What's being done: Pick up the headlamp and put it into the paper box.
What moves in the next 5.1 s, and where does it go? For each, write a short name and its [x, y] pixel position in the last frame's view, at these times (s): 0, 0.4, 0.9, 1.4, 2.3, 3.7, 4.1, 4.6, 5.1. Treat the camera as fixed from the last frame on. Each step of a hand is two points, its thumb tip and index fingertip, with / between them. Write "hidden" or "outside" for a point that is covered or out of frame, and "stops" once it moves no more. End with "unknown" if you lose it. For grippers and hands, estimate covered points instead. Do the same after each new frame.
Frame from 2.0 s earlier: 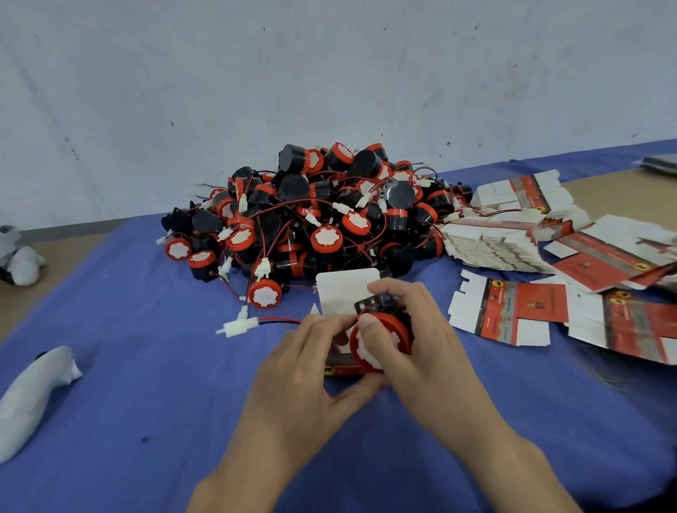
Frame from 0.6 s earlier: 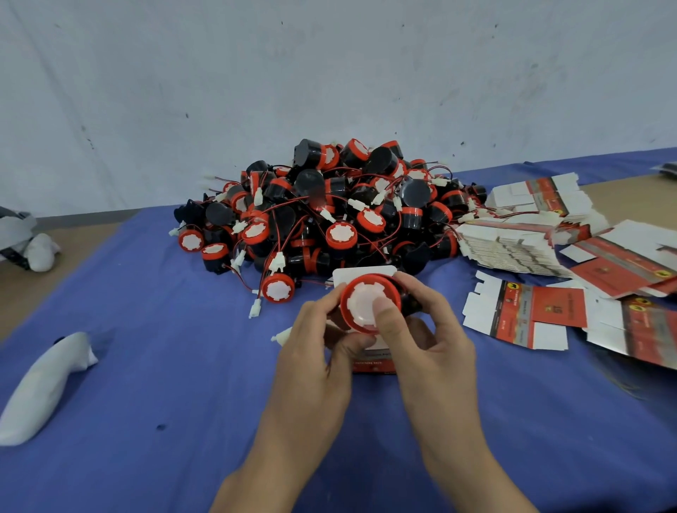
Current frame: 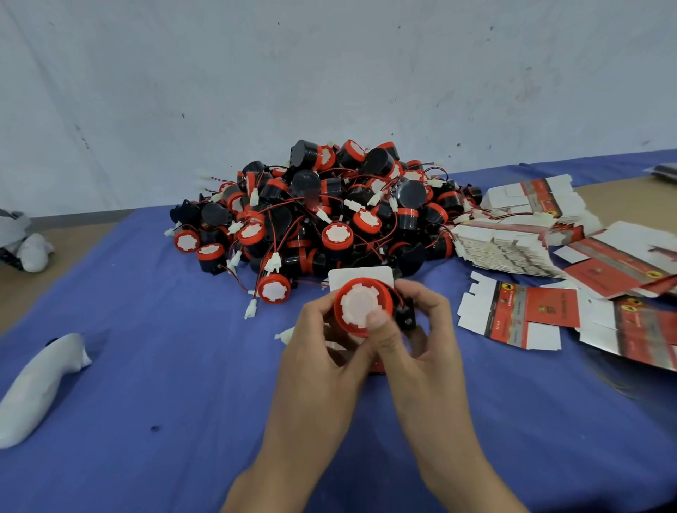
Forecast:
red and black headlamp: [367, 306] [330, 305] [341, 327] [343, 337] [342, 338] [350, 337] [353, 335] [344, 337] hidden
red and white paper box: [362, 347] [362, 347] [342, 330] [336, 336] [341, 342] [345, 338] [347, 335] [344, 343] [342, 324]
left hand: [390, 336]/[361, 295] [349, 324]/[327, 292] [356, 347]/[333, 305] [336, 343]/[336, 330] [307, 345]/[309, 324] [311, 380]/[345, 313] [333, 367]/[351, 322] [273, 344]/[297, 305] [347, 335]/[359, 319]
right hand: [375, 310]/[395, 281] [396, 334]/[419, 266] [345, 366]/[351, 304] [350, 368]/[349, 316] [345, 359]/[346, 323] [342, 361]/[345, 323] [343, 362]/[344, 322] [343, 364]/[345, 329] [343, 367]/[345, 323]

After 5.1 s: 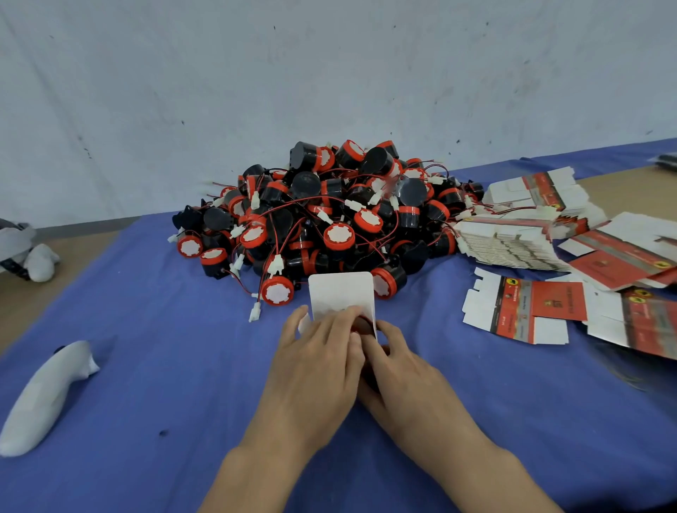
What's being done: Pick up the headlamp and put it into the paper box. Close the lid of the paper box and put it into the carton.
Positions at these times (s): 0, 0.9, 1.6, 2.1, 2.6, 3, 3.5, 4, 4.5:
red and white paper box: [345, 323] [344, 310] [344, 348] [344, 352] [348, 358] stops
left hand: [352, 334]/[363, 318] [361, 320]/[354, 329] [298, 328]/[320, 330] [323, 336]/[326, 314] [306, 337]/[334, 347] [344, 380]/[349, 342] [326, 346]/[341, 326] [328, 362]/[338, 353] [335, 378]/[351, 348]
right hand: [348, 367]/[349, 323] [354, 375]/[348, 325] [375, 325]/[363, 318] [362, 335]/[346, 334] [383, 343]/[346, 338] [361, 377]/[345, 350] [369, 350]/[348, 332] [374, 364]/[344, 346] [379, 372]/[355, 355]

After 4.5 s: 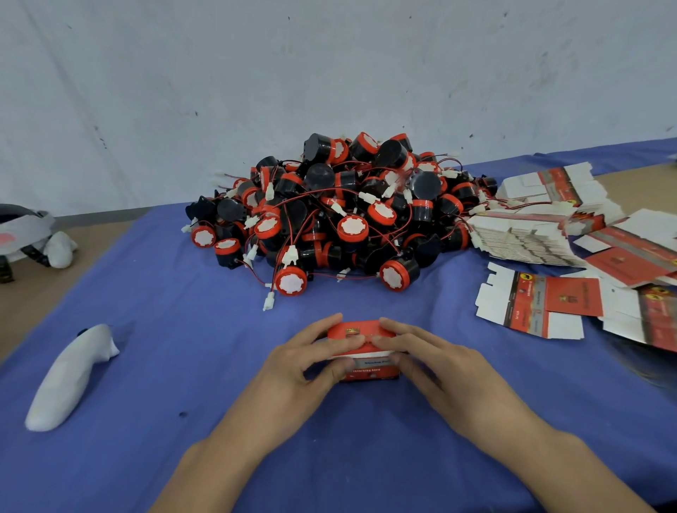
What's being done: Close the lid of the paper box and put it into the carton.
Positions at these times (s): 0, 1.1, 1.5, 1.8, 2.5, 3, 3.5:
red and white paper box: [362, 351] [359, 329] [367, 315] [377, 320] [359, 322] [362, 323] [365, 327]
left hand: [351, 365]/[367, 336] [340, 304]/[352, 306] [355, 276]/[368, 292] [369, 281]/[379, 297] [349, 293]/[353, 290] [340, 290]/[357, 296] [360, 292]/[366, 297]
right hand: [393, 361]/[370, 344] [378, 306]/[364, 310] [369, 281]/[365, 301] [379, 284]/[377, 309] [363, 302]/[357, 294] [370, 292]/[363, 298] [376, 290]/[365, 300]

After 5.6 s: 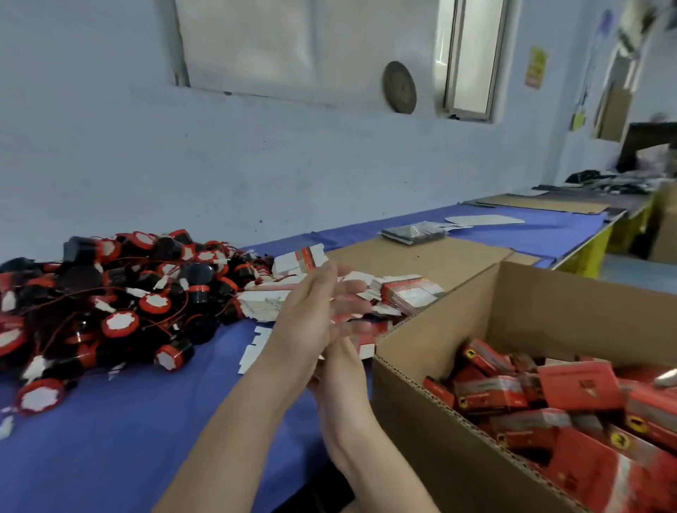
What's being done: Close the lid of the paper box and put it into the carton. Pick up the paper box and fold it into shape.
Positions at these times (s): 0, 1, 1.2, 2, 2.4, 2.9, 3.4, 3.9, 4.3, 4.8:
red and white paper box blank: [273, 292] [273, 292] [273, 292] [273, 292] [269, 293] [226, 366] [202, 356] [186, 358] [177, 366] [155, 379]
left hand: [330, 263]/[354, 271] [114, 397]/[118, 391] [112, 399]/[117, 389] [115, 401]/[118, 388] [116, 399]/[119, 386] [158, 386]/[164, 374] [152, 376]/[148, 390] [150, 380]/[142, 362] [159, 387]/[131, 364] [172, 394]/[130, 347]
right hand: [339, 341]/[323, 324] [191, 366]/[198, 335] [179, 366]/[188, 334] [246, 359]/[250, 356] [259, 306]/[253, 306] [244, 305]/[231, 306] [192, 325]/[216, 301] [160, 343]/[205, 300] [162, 354]/[202, 302] [133, 377]/[142, 326]

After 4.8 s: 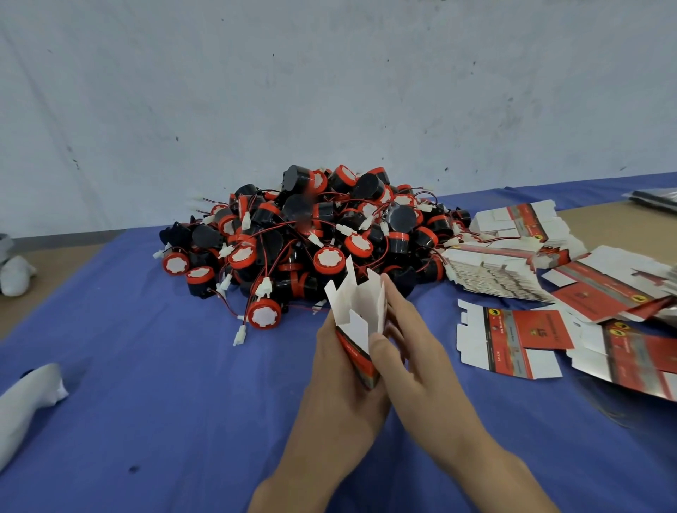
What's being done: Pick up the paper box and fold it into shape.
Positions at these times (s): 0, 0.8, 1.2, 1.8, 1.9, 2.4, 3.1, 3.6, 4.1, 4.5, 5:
red and white paper box blank: [360, 330] [358, 325] [378, 325] [344, 354] [342, 356] [348, 359] [352, 353] [359, 347] [359, 351] [365, 343] [365, 344]
left hand: [400, 364]/[358, 294] [361, 322]/[365, 306] [343, 306]/[379, 314] [333, 328]/[377, 322] [325, 329]/[369, 319] [325, 331]/[359, 307] [320, 319]/[353, 300] [344, 317]/[349, 308] [339, 324]/[353, 320] [330, 318]/[348, 310] [333, 326]/[352, 315]
right hand: [371, 336]/[378, 273] [424, 285]/[401, 263] [393, 312]/[359, 314] [351, 348]/[360, 281] [349, 351]/[354, 285] [351, 349]/[352, 292] [351, 350]/[364, 285] [339, 375]/[370, 292] [338, 380]/[347, 319] [343, 366]/[345, 319] [344, 365]/[358, 326]

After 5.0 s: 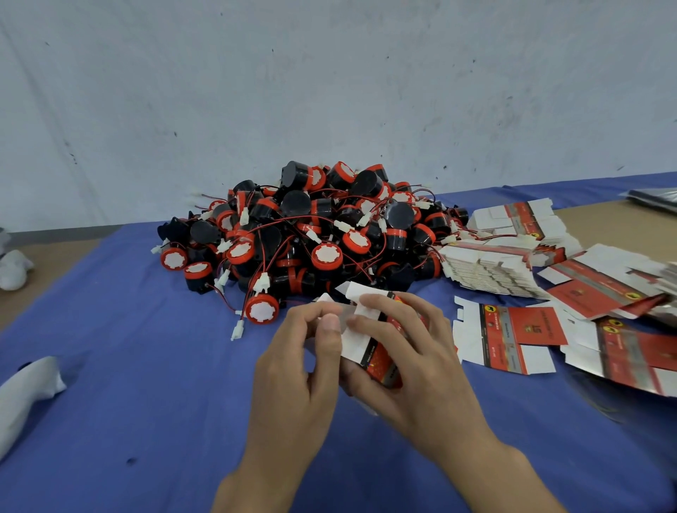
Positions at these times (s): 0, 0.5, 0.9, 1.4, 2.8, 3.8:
red and white paper box blank: [362, 338] [364, 339] [357, 349] [363, 338] [360, 355] [361, 360]
left hand: [330, 319]/[348, 309] [319, 316]/[339, 292] [316, 317]/[325, 277] [329, 325]/[345, 315] [343, 349]/[351, 318] [346, 347]/[360, 292]
right hand: [340, 358]/[354, 320] [336, 362]/[351, 325] [329, 378]/[339, 344] [345, 352]/[357, 339] [359, 357]/[367, 318] [367, 361]/[358, 314]

